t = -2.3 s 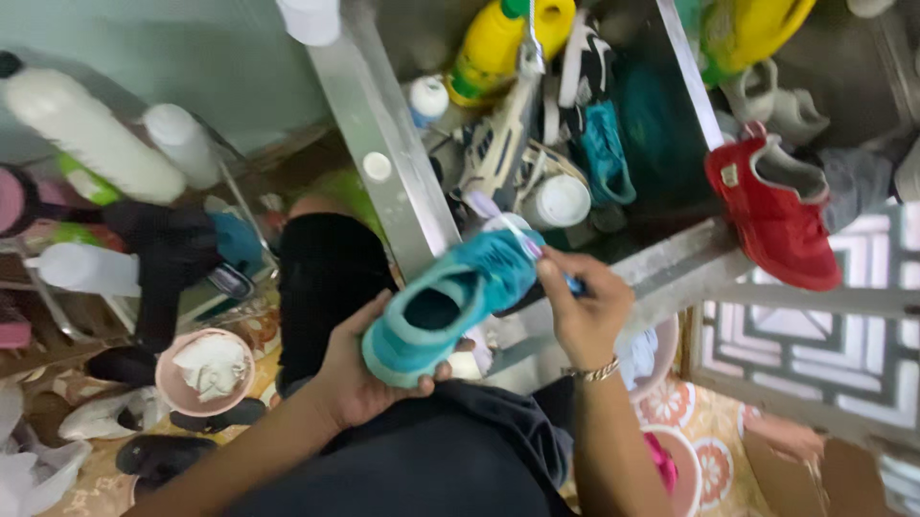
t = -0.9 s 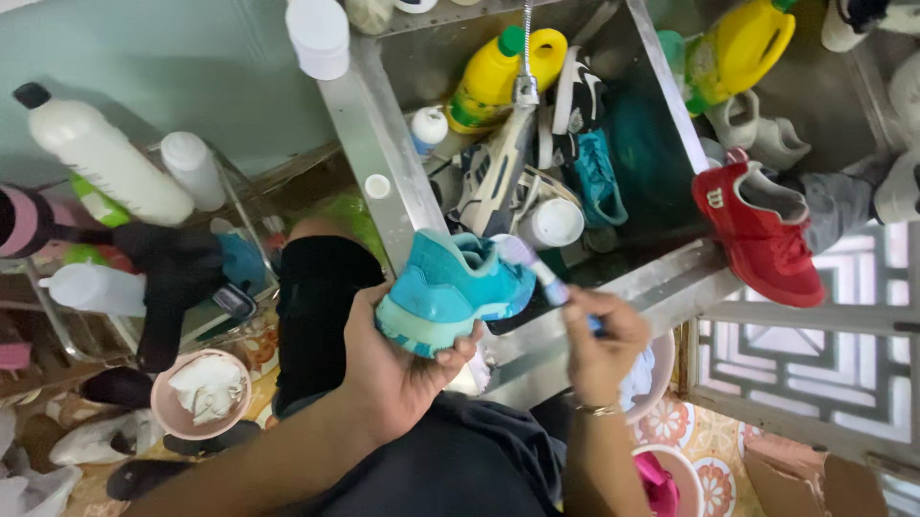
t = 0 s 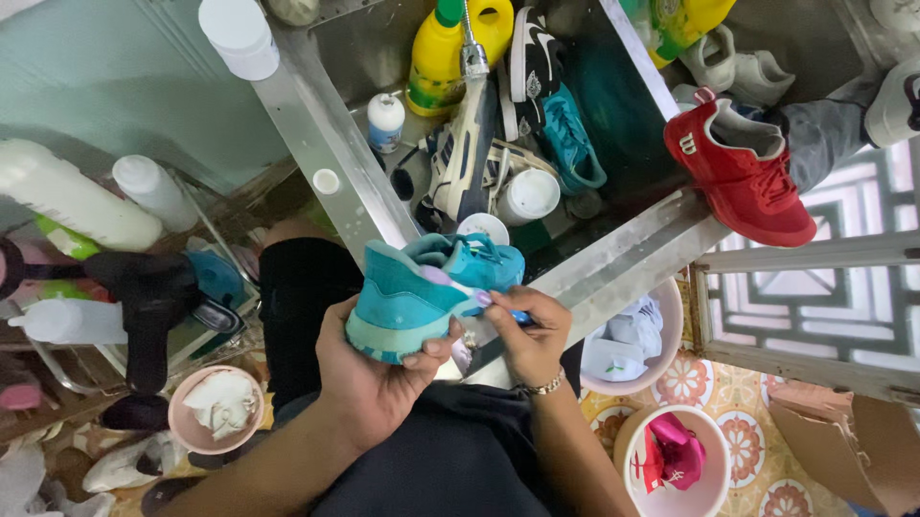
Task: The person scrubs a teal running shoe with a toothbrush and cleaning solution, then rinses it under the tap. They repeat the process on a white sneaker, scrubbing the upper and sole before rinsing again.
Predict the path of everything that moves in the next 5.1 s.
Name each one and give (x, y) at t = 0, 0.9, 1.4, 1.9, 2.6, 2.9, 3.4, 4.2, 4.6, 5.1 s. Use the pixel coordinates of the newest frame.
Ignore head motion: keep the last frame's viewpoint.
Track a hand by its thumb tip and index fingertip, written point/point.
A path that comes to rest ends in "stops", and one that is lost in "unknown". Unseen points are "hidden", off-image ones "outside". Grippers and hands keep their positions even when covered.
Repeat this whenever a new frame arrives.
teal running shoe: (428, 292) (424, 314) (401, 312) (379, 304) (396, 305) (398, 308) (387, 320) (501, 223) (644, 94) outside
purple and blue toothbrush: (476, 294) (493, 316) (493, 258) (331, 167) (413, 186) (520, 297) (525, 312) (638, 236) (661, 261) (611, 246)
left hand: (366, 291)/(435, 284) (356, 308)/(428, 310) (322, 309)/(385, 290) (301, 306)/(360, 287) (303, 311)/(361, 298) (297, 322)/(356, 299) (295, 326)/(358, 324) (440, 235)/(488, 226) (592, 105)/(635, 103) (560, 10)/(594, 1)
right hand: (489, 310)/(494, 303) (513, 338)/(516, 330) (511, 276)/(514, 272) (337, 176)/(358, 178) (438, 197)/(445, 187) (536, 314)/(540, 307) (541, 334)/(545, 331) (627, 274)/(634, 263) (654, 299)/(668, 287) (610, 285)/(612, 277)

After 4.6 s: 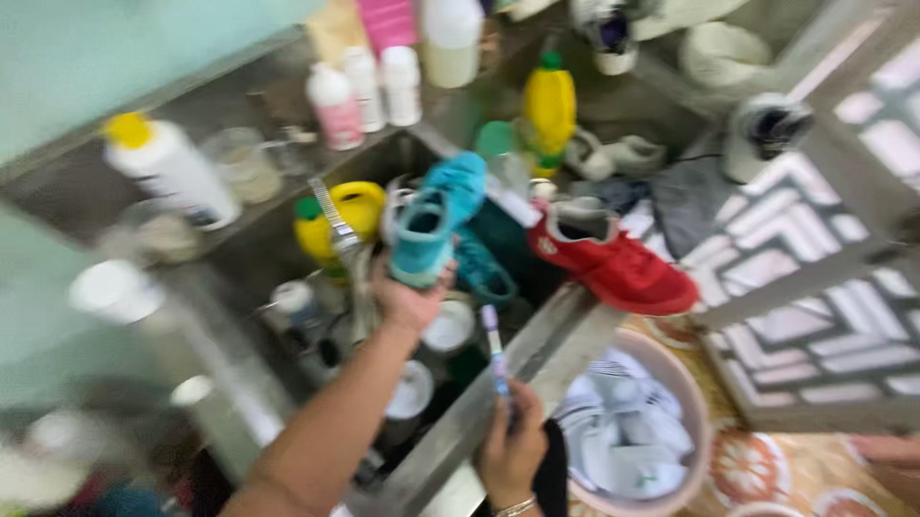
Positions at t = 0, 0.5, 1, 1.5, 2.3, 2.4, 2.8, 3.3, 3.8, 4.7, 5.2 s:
teal running shoe: (436, 215) (406, 139) (402, 145) stops
teal running shoe: (482, 269) (482, 269) (482, 269) (436, 240) (279, 409) (248, 449) (138, 511) outside outside outside (177, 511)
purple and blue toothbrush: (497, 359) (471, 351) (474, 344) (486, 336) (482, 342) (473, 352) (412, 392) (179, 417) (116, 401) (380, 435) (378, 431)
left hand: (385, 243)/(426, 226) (366, 167)/(391, 152) (398, 203)/(411, 206) (472, 281)/(476, 273) (326, 463)/(315, 422) outside/(277, 472) outside outside outside/(172, 494) outside/(170, 506) outside/(186, 510)
right hand: (502, 400)/(514, 383) (479, 392)/(480, 382) (477, 384)/(483, 377) (489, 376)/(494, 366) (483, 381)/(494, 358) (475, 392)/(483, 365) (420, 436)/(420, 410) (198, 425)/(199, 406) (130, 404)/(153, 399) (392, 448)/(397, 430) (391, 450)/(392, 438)

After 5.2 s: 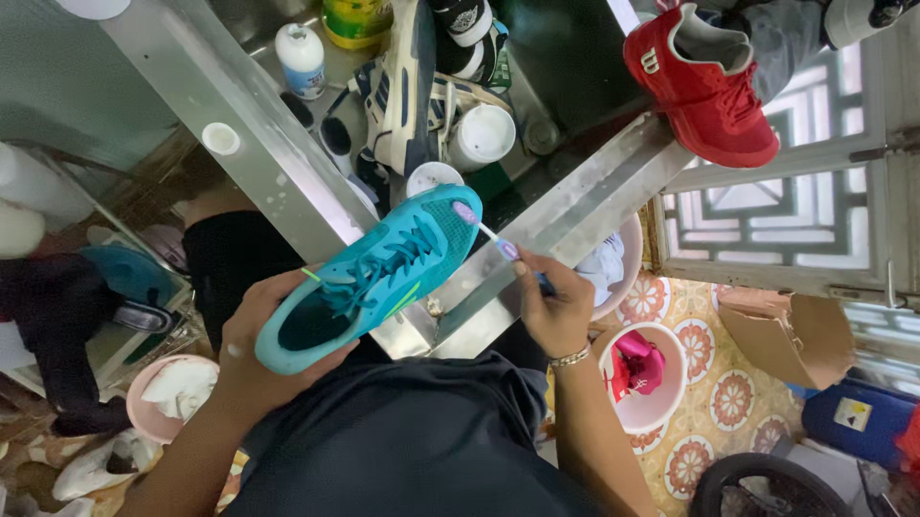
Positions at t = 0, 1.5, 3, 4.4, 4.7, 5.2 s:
teal running shoe: (374, 276) (404, 284) (347, 281) (380, 268) (380, 267) (305, 259)
purple and blue toothbrush: (503, 246) (474, 222) (210, 126) (424, 288) (426, 289) (223, 110)
left hand: (353, 341)/(319, 280) (374, 332)/(388, 327) (331, 328)/(339, 316) (353, 324)/(364, 317) (352, 326)/(366, 317) (309, 320)/(252, 268)
right hand: (517, 266)/(518, 255) (490, 219)/(481, 212) (226, 127)/(244, 128) (456, 298)/(453, 291) (456, 304)/(456, 293) (248, 117)/(260, 113)

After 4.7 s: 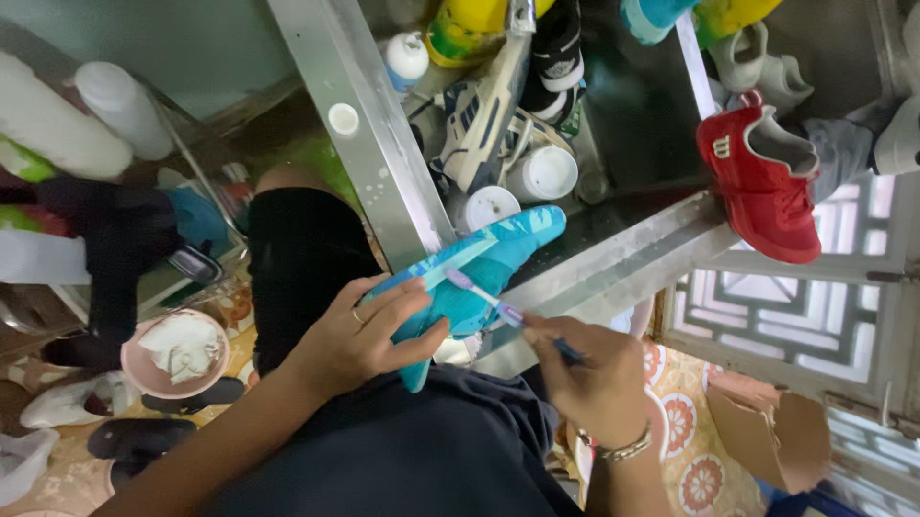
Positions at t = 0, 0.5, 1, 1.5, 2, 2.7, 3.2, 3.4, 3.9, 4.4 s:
teal running shoe: (463, 280) (406, 256) (391, 258) (412, 255) (413, 258) (352, 269) (340, 272) (344, 270) (356, 266) (359, 262)
purple and blue toothbrush: (506, 312) (380, 108) (369, 110) (537, 255) (524, 272) (388, 55) (432, 44) (554, 119) (495, 174) (477, 194)
small white bottle cap: (342, 118) (342, 118) (342, 118) (342, 118) (342, 118) (342, 118) (382, 105) (471, 162) (458, 210) (459, 226)
left hand: (422, 329)/(441, 324) (390, 314)/(348, 253) (380, 301)/(338, 233) (393, 326)/(352, 267) (396, 328)/(367, 280) (311, 337)/(272, 291) (299, 337)/(260, 288) (309, 337)/(277, 285) (330, 329)/(303, 278) (329, 322)/(302, 270)
right hand: (533, 332)/(533, 321) (402, 120)/(409, 119) (376, 108)/(394, 111) (552, 276)/(555, 266) (545, 289)/(545, 286) (369, 149)/(364, 85) (380, 130)/(388, 92) (467, 185)/(518, 179) (455, 228)/(463, 193) (457, 241)/(466, 212)

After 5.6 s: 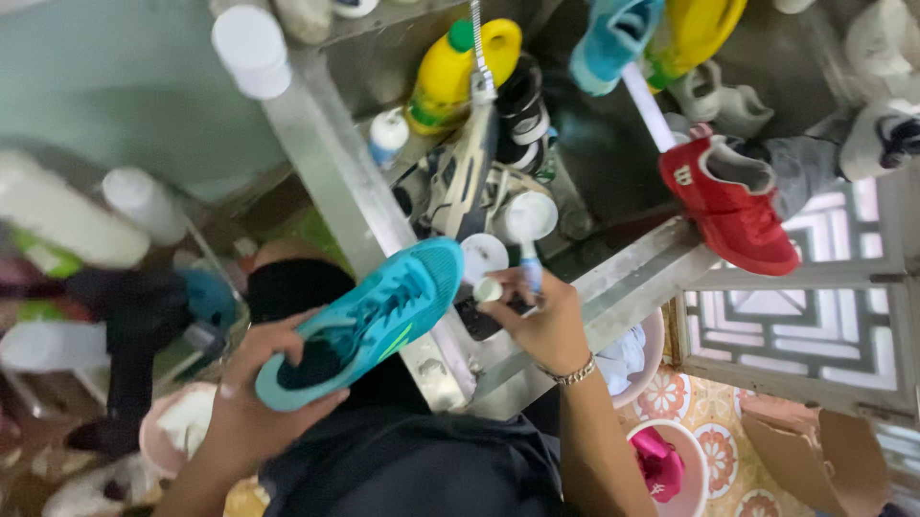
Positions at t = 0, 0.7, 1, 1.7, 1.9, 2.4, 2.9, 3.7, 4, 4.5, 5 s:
teal running shoe: (367, 322) (608, 156) (667, 101) (685, 93) (678, 83) stops
purple and blue toothbrush: (528, 258) (656, 316) (662, 303) (654, 297) (651, 292) (564, 293) (583, 276) (595, 270) stops
small white bottle cap: (487, 290) (624, 297) (641, 291) (616, 286) (610, 281) (494, 311) (378, 318) (434, 168) hidden hidden hidden
left hand: (344, 388)/(300, 359) (623, 195)/(600, 158) (688, 141)/(682, 106) (667, 148)/(689, 77) (633, 222)/(632, 197) (474, 300)/(496, 292) (368, 315)/(378, 292) (441, 179)/(434, 157) (412, 115)/(413, 113) (412, 127)/(406, 119) (417, 111)/(415, 119)
right hand: (485, 308)/(495, 284) (603, 305)/(619, 321) (619, 299)/(637, 292) (600, 292)/(618, 283) (596, 286)/(610, 294) (484, 325)/(503, 300) (538, 297)/(546, 279) (571, 292)/(587, 310) (572, 290)/(591, 308) stops

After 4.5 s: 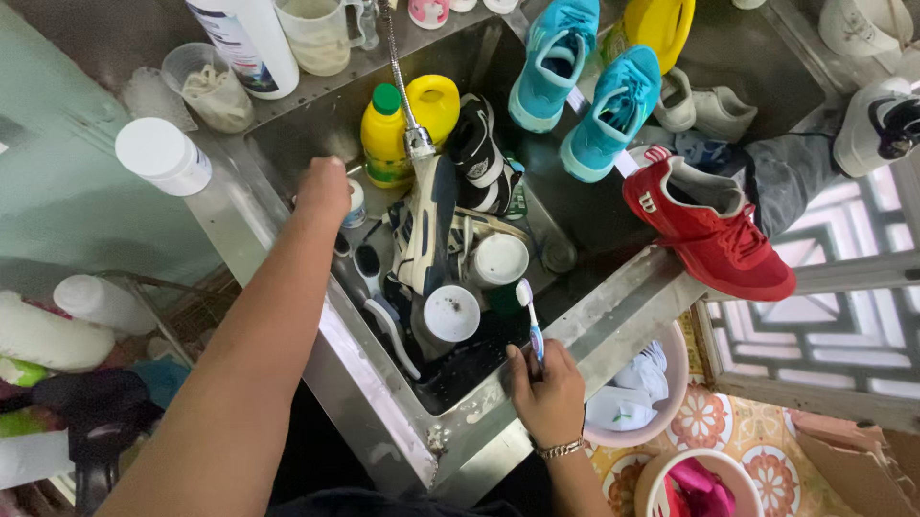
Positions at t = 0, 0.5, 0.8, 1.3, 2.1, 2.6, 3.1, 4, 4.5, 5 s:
purple and blue toothbrush: (533, 326) (530, 321) (529, 319) (485, 289) hidden hidden hidden hidden hidden hidden
small white bottle cap: hidden hidden hidden hidden hidden hidden (474, 290) (366, 159) (327, 164) (327, 164)
small white bottle with blue label: (354, 204) (354, 204) (354, 204) (366, 207) (422, 315) (443, 320) (455, 322) (362, 174) (333, 174) (333, 174)
left hand: (347, 188)/(340, 180) (349, 171)/(350, 179) (355, 197)/(353, 183) (358, 226)/(362, 195) (415, 286)/(412, 260) (436, 294)/(440, 273) (428, 266)/(438, 210) (354, 175)/(356, 170) (425, 173)/(428, 181) (430, 163)/(421, 171)
right hand: (512, 349)/(530, 363) (512, 347)/(535, 366) (511, 343)/(535, 362) (494, 291)/(503, 283) (398, 345)/(402, 288) (419, 352)/(427, 292) (444, 383)/(417, 329) (466, 252)/(476, 228) (439, 216)/(437, 208) (442, 219)/(454, 217)

